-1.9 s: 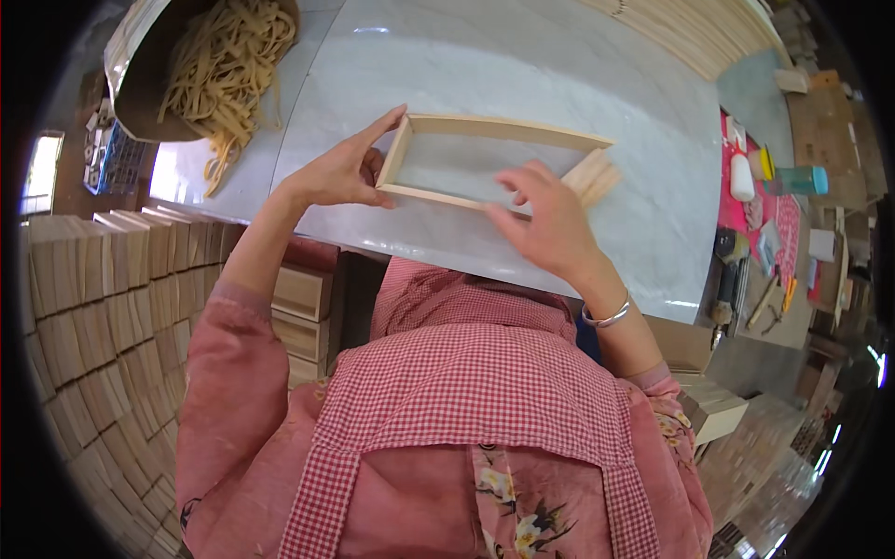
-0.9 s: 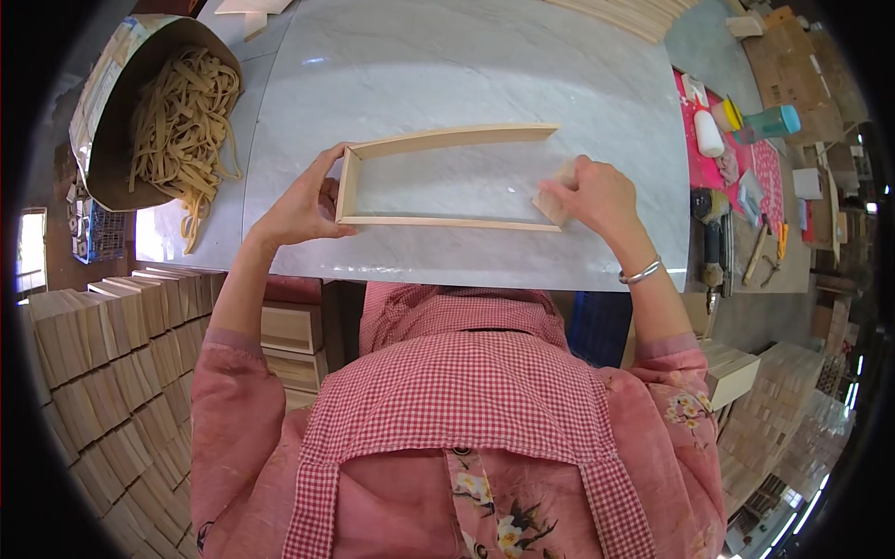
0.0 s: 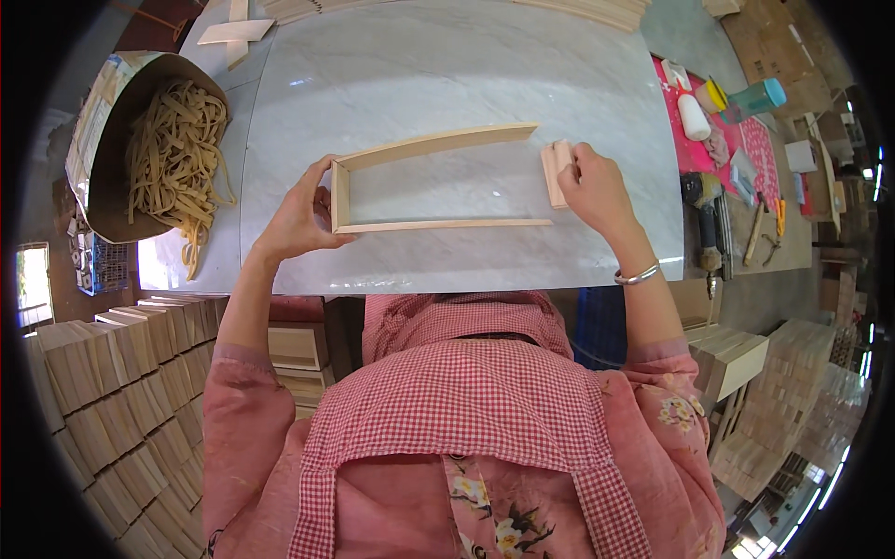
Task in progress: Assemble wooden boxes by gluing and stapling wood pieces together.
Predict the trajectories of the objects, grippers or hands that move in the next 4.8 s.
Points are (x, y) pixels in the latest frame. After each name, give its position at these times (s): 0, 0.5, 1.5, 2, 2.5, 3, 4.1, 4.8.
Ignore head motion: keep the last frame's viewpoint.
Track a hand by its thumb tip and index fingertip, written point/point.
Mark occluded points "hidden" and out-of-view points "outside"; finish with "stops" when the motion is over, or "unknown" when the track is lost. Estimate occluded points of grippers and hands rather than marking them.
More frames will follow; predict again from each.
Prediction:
long wooden box frame: (441, 180) (439, 178) (442, 185) (440, 188) (437, 219) (422, 276) (503, 176) (500, 179)
short wooden end piece: (558, 173) (543, 154) (542, 178) (541, 184) (538, 209) (518, 247) (598, 183) (594, 183)
left hand: (344, 241)/(339, 160) (345, 242)/(340, 161) (348, 238)/(339, 161) (346, 244)/(338, 161) (344, 282)/(330, 193) (341, 347)/(314, 263) (409, 222)/(417, 147) (403, 231)/(417, 160)
right hand: (573, 173)/(578, 173) (548, 151)/(548, 143) (537, 170)/(539, 142) (540, 228)/(542, 156) (543, 254)/(540, 172) (528, 283)/(515, 201) (599, 224)/(598, 147) (594, 228)/(596, 152)

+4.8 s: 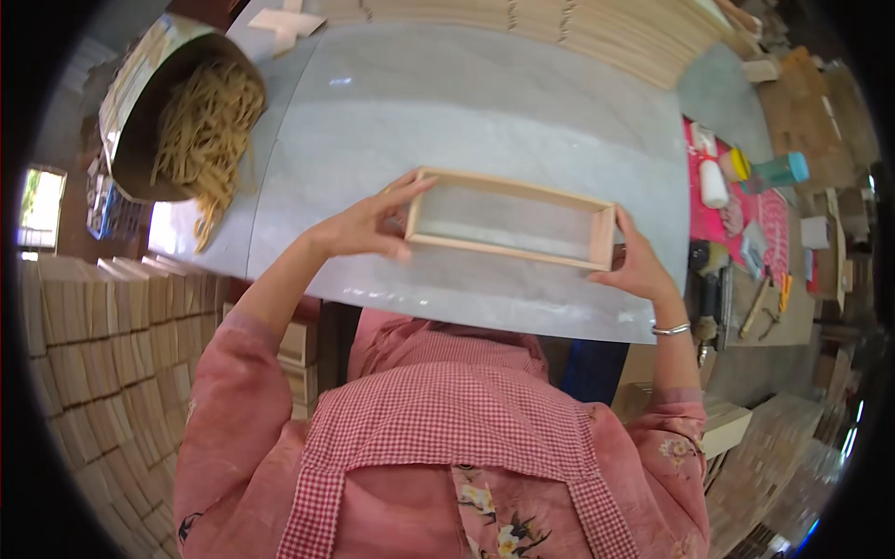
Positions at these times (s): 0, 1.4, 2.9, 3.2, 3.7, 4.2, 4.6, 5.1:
long wooden box frame: (513, 218) (514, 201) (498, 209) (508, 207) (504, 201) stops
short wooden end piece: (603, 238) (601, 213) (600, 218) stops
tan rubber band: hidden hidden hidden hidden hidden (255, 166) (275, 167) (448, 306)
left hand: (410, 251)/(436, 185) (414, 228)/(425, 157) (394, 238)/(407, 164) (405, 233)/(411, 162) (392, 233)/(398, 185) (256, 177)/(250, 180) (275, 176)/(272, 179) (426, 316)/(412, 303)
right hand: (596, 281)/(612, 206) (597, 254)/(615, 183) (580, 270)/(600, 188) (585, 271)/(603, 189) (585, 264)/(605, 185) (609, 275)/(636, 209) (637, 260)/(664, 211) (462, 339)/(463, 330)

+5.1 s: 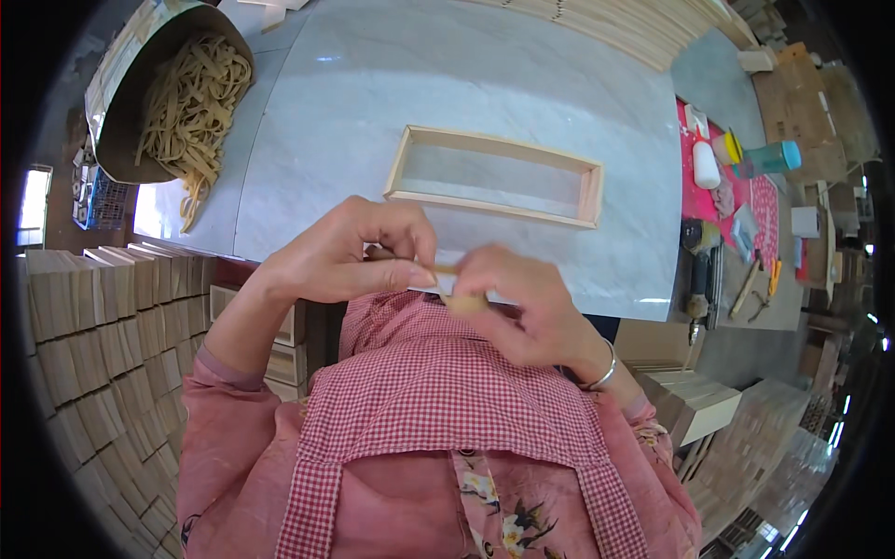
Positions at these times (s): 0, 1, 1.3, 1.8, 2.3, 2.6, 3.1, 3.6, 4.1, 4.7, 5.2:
short wooden end piece: (590, 196) (596, 200) (597, 200) (592, 197) (593, 186) (587, 192) (572, 190) (565, 186) (565, 193) (570, 189) (579, 188)
tan rubber band: (445, 277) (496, 176) (495, 214) (493, 207) (496, 202) (441, 193) (433, 184) (442, 191) (438, 191) (440, 190) (522, 215)
left hand: (423, 288)/(407, 274) (386, 219)/(388, 169) (397, 216)/(393, 190) (384, 190)/(392, 181) (393, 169)/(392, 160) (426, 151)/(406, 169) (424, 148)/(407, 164) (430, 159)/(419, 167) (416, 160)/(417, 164) (404, 173)/(412, 172) (403, 178)/(406, 166)
right hand: (460, 312)/(461, 302) (591, 246)/(620, 221) (587, 241)/(615, 244) (587, 225)/(592, 225) (589, 212)/(602, 208) (421, 198)/(443, 183) (425, 200)/(420, 185) (448, 202)/(418, 191) (444, 201)/(414, 189) unknown

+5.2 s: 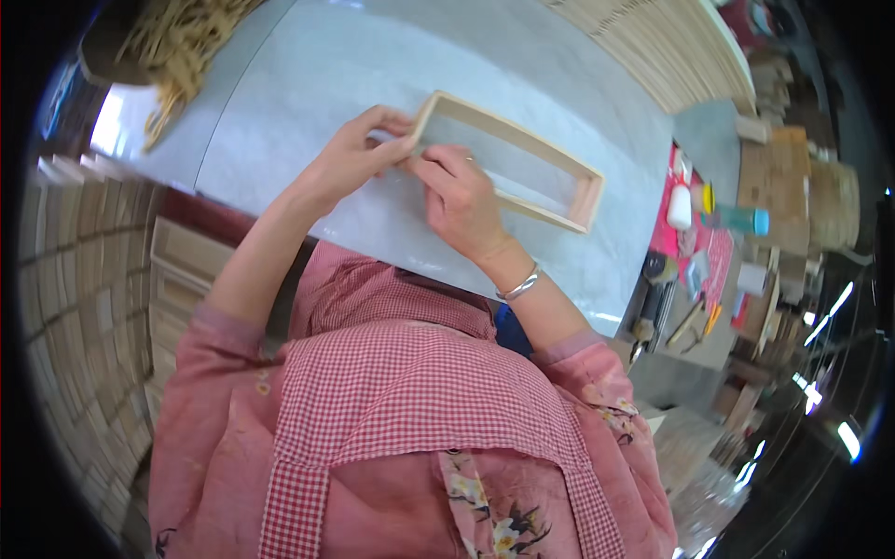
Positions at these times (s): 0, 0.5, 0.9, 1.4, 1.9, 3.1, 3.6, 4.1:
tan rubber band: (510, 208) (481, 201) (470, 201) (471, 192) stops
white glue bottle with red nozzle: (680, 205) (680, 205) (680, 205) (669, 193) (689, 220) (503, 160) (513, 133) (556, 161)
left hand: (408, 144)/(410, 132) (389, 160)/(399, 131) (371, 168)/(377, 146) (315, 176)/(316, 171) (353, 174)/(343, 148) (317, 181)/(318, 164) stops
right hand: (428, 180)/(410, 158) (584, 228)/(583, 222) (566, 223)/(567, 220) (665, 202)/(683, 206) (693, 230)/(695, 224) (499, 171)/(538, 140) (508, 141)/(549, 118) (551, 165)/(589, 151)

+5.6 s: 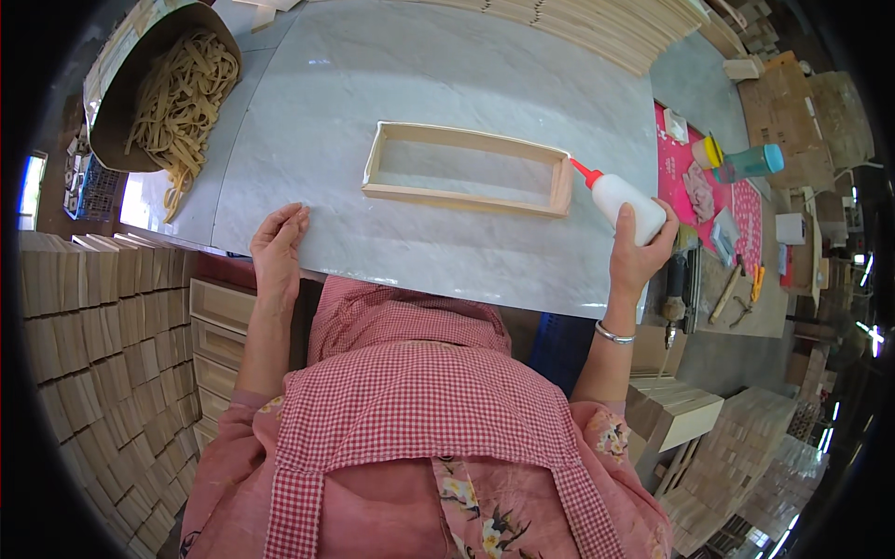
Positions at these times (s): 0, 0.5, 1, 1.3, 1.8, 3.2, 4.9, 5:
white glue bottle with red nozzle: hidden (625, 250) (494, 213) (452, 198) (496, 214) (624, 252) (679, 172) (679, 172)

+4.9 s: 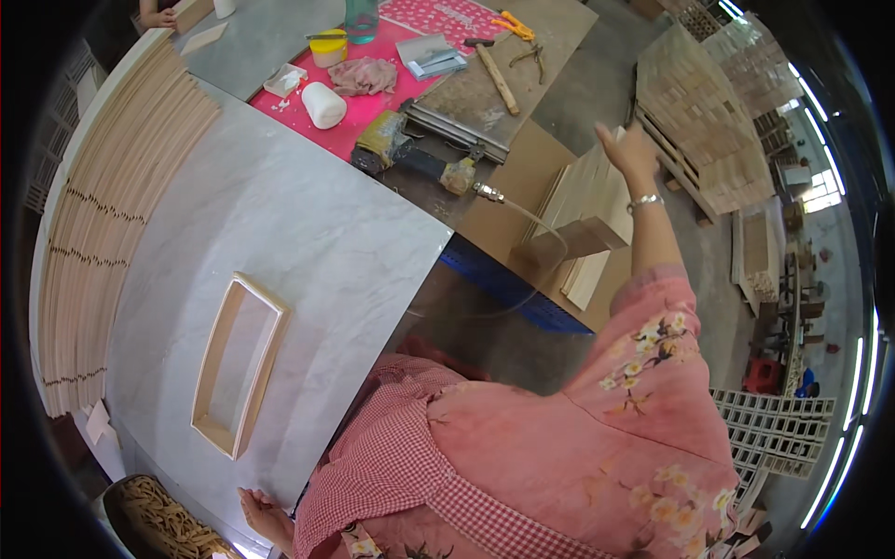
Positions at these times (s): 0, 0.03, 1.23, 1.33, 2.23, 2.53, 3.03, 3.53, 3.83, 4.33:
thin rectangular wooden panel: (604, 189) (617, 194) (244, 285) (232, 380) (232, 380) (231, 377) (239, 361) (235, 370) stops
left hand: (238, 491)/(244, 491) (237, 490)/(245, 490) (256, 483)/(245, 484) (259, 467)/(243, 466) (247, 447)/(239, 448) (248, 448)/(240, 448) (245, 454)/(237, 454) (246, 456)/(239, 455) (248, 456)/(239, 454) (270, 378)/(235, 378)
right hand: (594, 129)/(625, 136) (610, 143)/(642, 156) (333, 280)/(258, 242) (291, 345)/(212, 340) (262, 346)/(206, 354) (263, 356)/(210, 358) (279, 272)/(272, 268) (306, 290)/(305, 289) (311, 292)/(304, 291) (433, 163)/(431, 130)

